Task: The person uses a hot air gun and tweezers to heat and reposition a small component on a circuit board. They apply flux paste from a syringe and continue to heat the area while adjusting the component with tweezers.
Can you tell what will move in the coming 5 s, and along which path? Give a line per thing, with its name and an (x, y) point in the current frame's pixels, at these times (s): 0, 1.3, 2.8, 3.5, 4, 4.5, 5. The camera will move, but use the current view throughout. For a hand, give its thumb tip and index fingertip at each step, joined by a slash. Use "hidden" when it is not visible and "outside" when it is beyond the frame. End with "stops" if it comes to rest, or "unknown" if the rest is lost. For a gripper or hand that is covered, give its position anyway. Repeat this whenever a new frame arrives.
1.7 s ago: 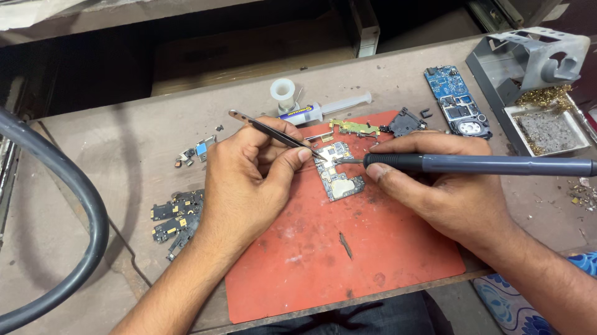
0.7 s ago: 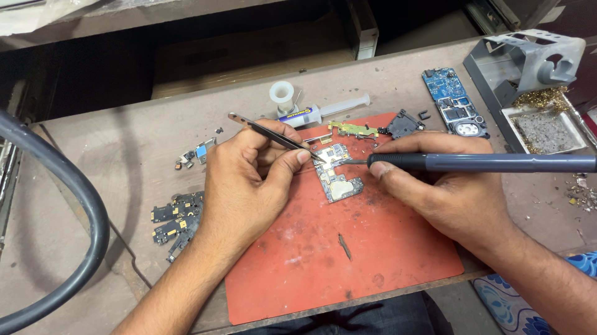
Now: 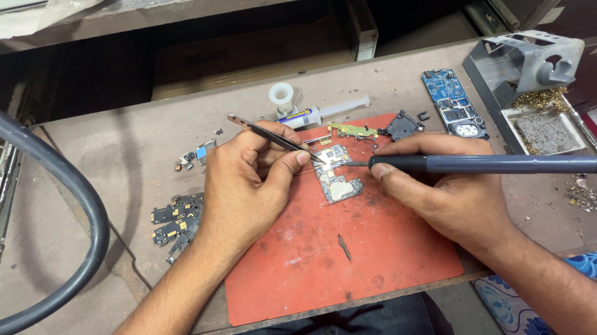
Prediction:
right hand: (380, 171)/(380, 158) (386, 172)/(384, 151) (380, 181)/(377, 166) (378, 181)/(375, 166) (379, 182)/(375, 166) (375, 185)/(373, 168) (374, 185)/(372, 168)

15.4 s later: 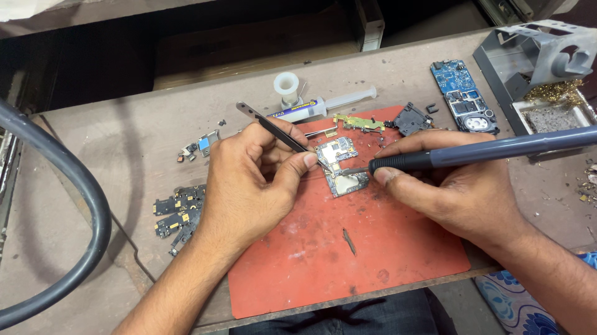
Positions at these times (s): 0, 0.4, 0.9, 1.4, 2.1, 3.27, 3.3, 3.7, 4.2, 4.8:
blue-grey soldering iron with black grip: (472, 153) (471, 153) (471, 155) (470, 154) (471, 154) (471, 153) (471, 153) (479, 151) (484, 145) (497, 140)
right hand: (385, 176)/(382, 162) (385, 177)/(382, 162) (383, 178)/(380, 162) (382, 178)/(379, 162) (384, 176)/(381, 161) (384, 175)/(381, 160) (385, 174)/(382, 160) (388, 168)/(386, 152) (394, 152)/(394, 138) (409, 160)/(405, 156)

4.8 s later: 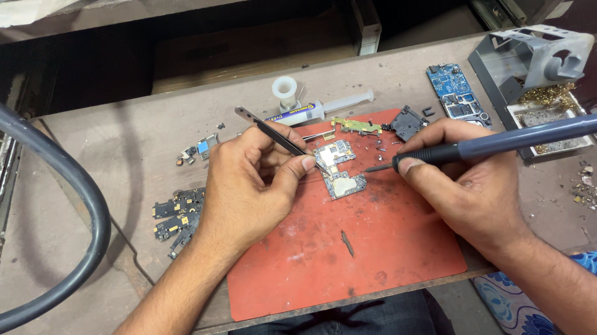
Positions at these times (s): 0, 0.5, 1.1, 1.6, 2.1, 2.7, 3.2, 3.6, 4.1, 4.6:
blue-grey soldering iron with black grip: (494, 142) (490, 148) (482, 147) (481, 148) (474, 155) (473, 159) (472, 156) (476, 155) (482, 148) (481, 149)
right hand: (408, 162)/(404, 158) (404, 168)/(399, 158) (395, 171)/(393, 161) (393, 170)/(391, 158) (387, 176)/(383, 162) (386, 178)/(382, 164) (386, 176)/(382, 162) (390, 174)/(386, 161) (393, 160)/(394, 149) (392, 160)/(393, 150)

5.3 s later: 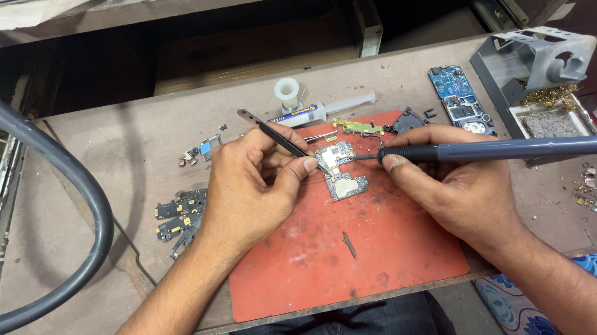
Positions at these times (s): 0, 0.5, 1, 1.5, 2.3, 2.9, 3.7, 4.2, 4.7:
black metal tweezers: (285, 143) (285, 143) (283, 143) (284, 143) (285, 144) (283, 143) (286, 143) (324, 105) outside
blue-grey soldering iron with black grip: (479, 151) (480, 151) (480, 151) (480, 152) (481, 151) (481, 151) (488, 150) outside outside
left hand: (305, 161)/(302, 153) (305, 162)/(302, 152) (304, 162)/(301, 153) (304, 162)/(301, 154) (305, 161)/(302, 153) (306, 161)/(301, 153) (308, 162)/(305, 153) (352, 132)/(350, 118) (590, 6)/outside
right hand: (391, 160)/(391, 149) (391, 160)/(392, 150) (391, 161)/(391, 151) (391, 161)/(391, 151) (390, 161)/(391, 150) (390, 161)/(391, 149) (396, 160)/(394, 147) (495, 130)/(492, 115) outside

